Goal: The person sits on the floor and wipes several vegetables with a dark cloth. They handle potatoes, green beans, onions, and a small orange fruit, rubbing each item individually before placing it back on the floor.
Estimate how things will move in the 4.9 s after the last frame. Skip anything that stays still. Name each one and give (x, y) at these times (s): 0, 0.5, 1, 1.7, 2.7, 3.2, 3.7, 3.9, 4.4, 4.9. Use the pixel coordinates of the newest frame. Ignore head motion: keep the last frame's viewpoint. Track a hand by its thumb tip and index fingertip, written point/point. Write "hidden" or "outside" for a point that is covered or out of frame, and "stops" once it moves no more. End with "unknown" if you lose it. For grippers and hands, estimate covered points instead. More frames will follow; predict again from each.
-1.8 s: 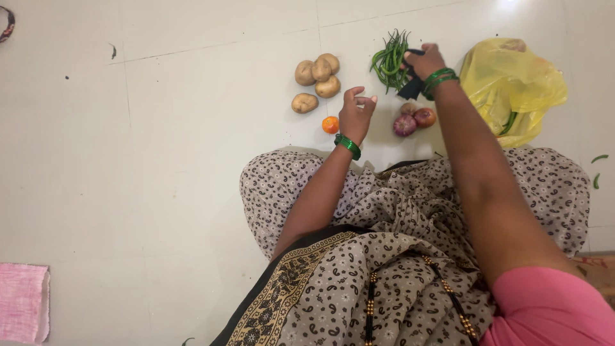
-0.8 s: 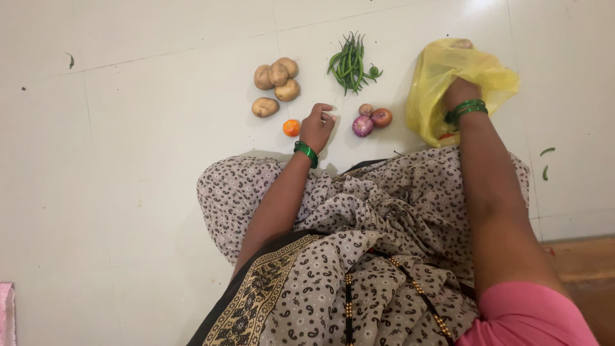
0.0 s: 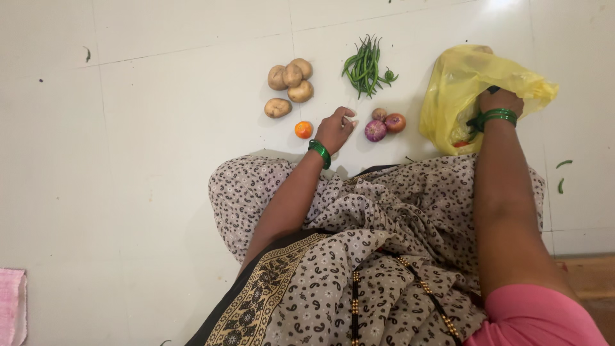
dark cloth: (483, 108) (444, 126) (409, 122) (384, 121) (391, 122) (427, 101) (426, 98) (406, 122) (393, 139) (382, 137)
orange-red tomato: hidden (432, 103) (360, 124) (373, 129) (360, 114) (364, 118) (369, 121) (371, 124) (381, 136) (381, 149)
left hand: (355, 124)/(351, 116) (355, 108)/(357, 108) (369, 135)/(363, 112) (380, 141)/(369, 118) (371, 125)/(356, 102) (374, 129)/(363, 106) (377, 134)/(368, 109) (379, 138)/(370, 112) (384, 156)/(387, 126) (379, 167)/(386, 139)
right hand: (484, 89)/(496, 91) (433, 111)/(446, 93) (422, 117)/(418, 107) (386, 125)/(386, 113) (397, 122)/(405, 101) (439, 113)/(456, 92) (428, 105)/(437, 104) (421, 105)/(427, 102) (398, 132)/(403, 123) (389, 131)/(393, 120)

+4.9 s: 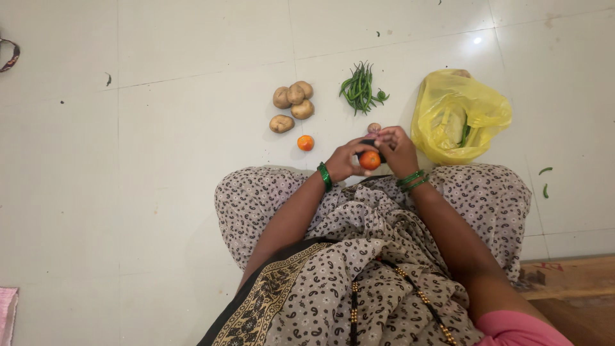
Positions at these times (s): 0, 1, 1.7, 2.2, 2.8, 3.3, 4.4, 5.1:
dark cloth: (371, 148) (369, 124) (371, 124) (365, 133) (365, 135) (364, 135) (369, 139) (363, 136)
orange-red tomato: (370, 160) (378, 137) (380, 135) (373, 137) (373, 142) (373, 141) (383, 132) (374, 138)
left hand: (369, 177)/(375, 150) (366, 153)/(369, 129) (363, 144)/(370, 131) (363, 144)/(365, 122) (364, 145)/(366, 125) (365, 145)/(366, 124) (369, 149)/(367, 124) (365, 145)/(364, 123)
right hand: (378, 142)/(381, 133) (375, 140)/(377, 133) (375, 141)/(380, 128) (368, 148)/(373, 127) (363, 155)/(375, 131) (366, 152)/(378, 130) (376, 142)/(387, 120) (369, 149)/(379, 128)

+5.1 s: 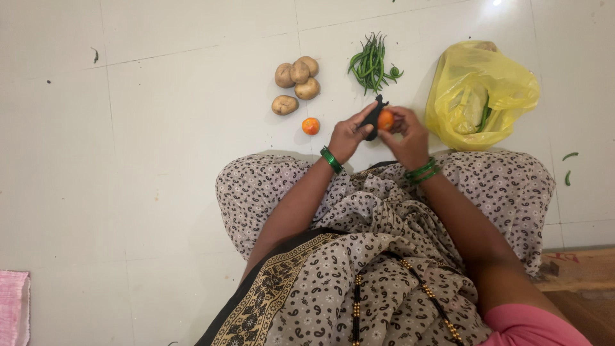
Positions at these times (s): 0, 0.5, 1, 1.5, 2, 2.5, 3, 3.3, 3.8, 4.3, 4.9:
orange-red tomato: (385, 120) (384, 121) (390, 120) (385, 121) (396, 109) (394, 113) (396, 112) (390, 115) (396, 114) stops
right hand: (379, 132)/(390, 109) (381, 133)/(390, 109) (382, 131)/(393, 106) (380, 134)/(389, 108) (395, 118)/(401, 99) (389, 123)/(399, 106) (391, 121)/(398, 103) (391, 121)/(396, 104) (386, 125)/(398, 103) (390, 122)/(399, 101) (395, 117)/(401, 103)

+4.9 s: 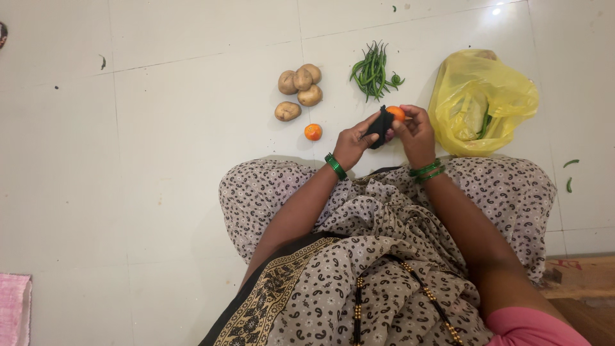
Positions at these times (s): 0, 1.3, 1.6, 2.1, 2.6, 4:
orange-red tomato: (396, 114) (390, 122) (401, 112) (398, 115) (393, 120) (386, 125)
right hand: (396, 122)/(402, 108) (386, 131)/(392, 112) (399, 121)/(406, 104) (396, 123)/(402, 107) (389, 128)/(395, 111) (380, 136)/(384, 112)

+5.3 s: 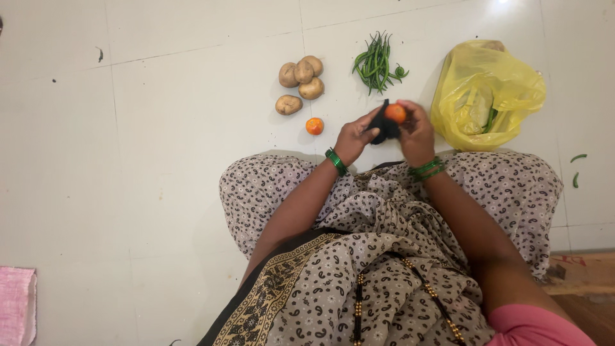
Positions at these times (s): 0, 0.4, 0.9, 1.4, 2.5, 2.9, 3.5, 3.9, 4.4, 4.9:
dark cloth: (383, 124) (377, 127) (372, 134) (312, 173) (368, 126) (379, 140) (361, 144) (331, 136) (368, 134) (386, 119)
orange-red tomato: (396, 113) (388, 122) (387, 122) (435, 151) (406, 126) (388, 124) (362, 126) (326, 122) (358, 125) (352, 125)
left hand: (377, 133)/(380, 107) (373, 137)/(379, 109) (372, 138)/(379, 112) (303, 183)/(302, 159) (364, 121)/(366, 115) (376, 118)/(383, 110) (367, 129)/(368, 123) (326, 120)/(331, 118) (354, 125)/(360, 119) (358, 129)/(354, 119)
right hand: (391, 123)/(399, 102) (387, 135)/(391, 110) (382, 135)/(391, 111) (430, 162)/(441, 137) (402, 139)/(413, 112) (383, 136)/(393, 111) (370, 138)/(375, 115) (340, 133)/(350, 115) (364, 134)/(368, 125) (385, 121)/(391, 114)

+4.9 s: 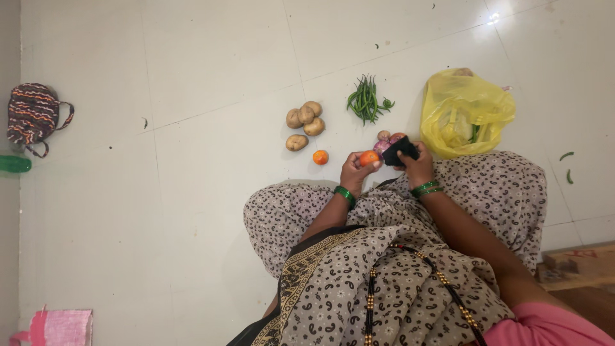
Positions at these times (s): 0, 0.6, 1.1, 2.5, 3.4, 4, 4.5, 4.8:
dark cloth: (400, 151) (435, 127) (391, 142) (388, 155) (395, 154) (397, 152) (403, 148) (394, 152)
orange-red tomato: (369, 160) (370, 159) (374, 157) (377, 161) (383, 159) (382, 157) (380, 153) (378, 153)
left hand: (375, 163)/(369, 154) (380, 165)/(372, 150) (385, 164)/(376, 146) (391, 167)/(381, 150) (392, 167)/(381, 149) (390, 162)/(382, 149) (384, 158)/(376, 147) (387, 161)/(377, 146)
right hand: (399, 153)/(404, 146) (435, 131)/(452, 120) (393, 152)/(390, 138) (391, 159)/(387, 151) (396, 152)/(389, 146) (393, 154)/(390, 142) (404, 145)/(402, 136) (393, 156)/(390, 144)

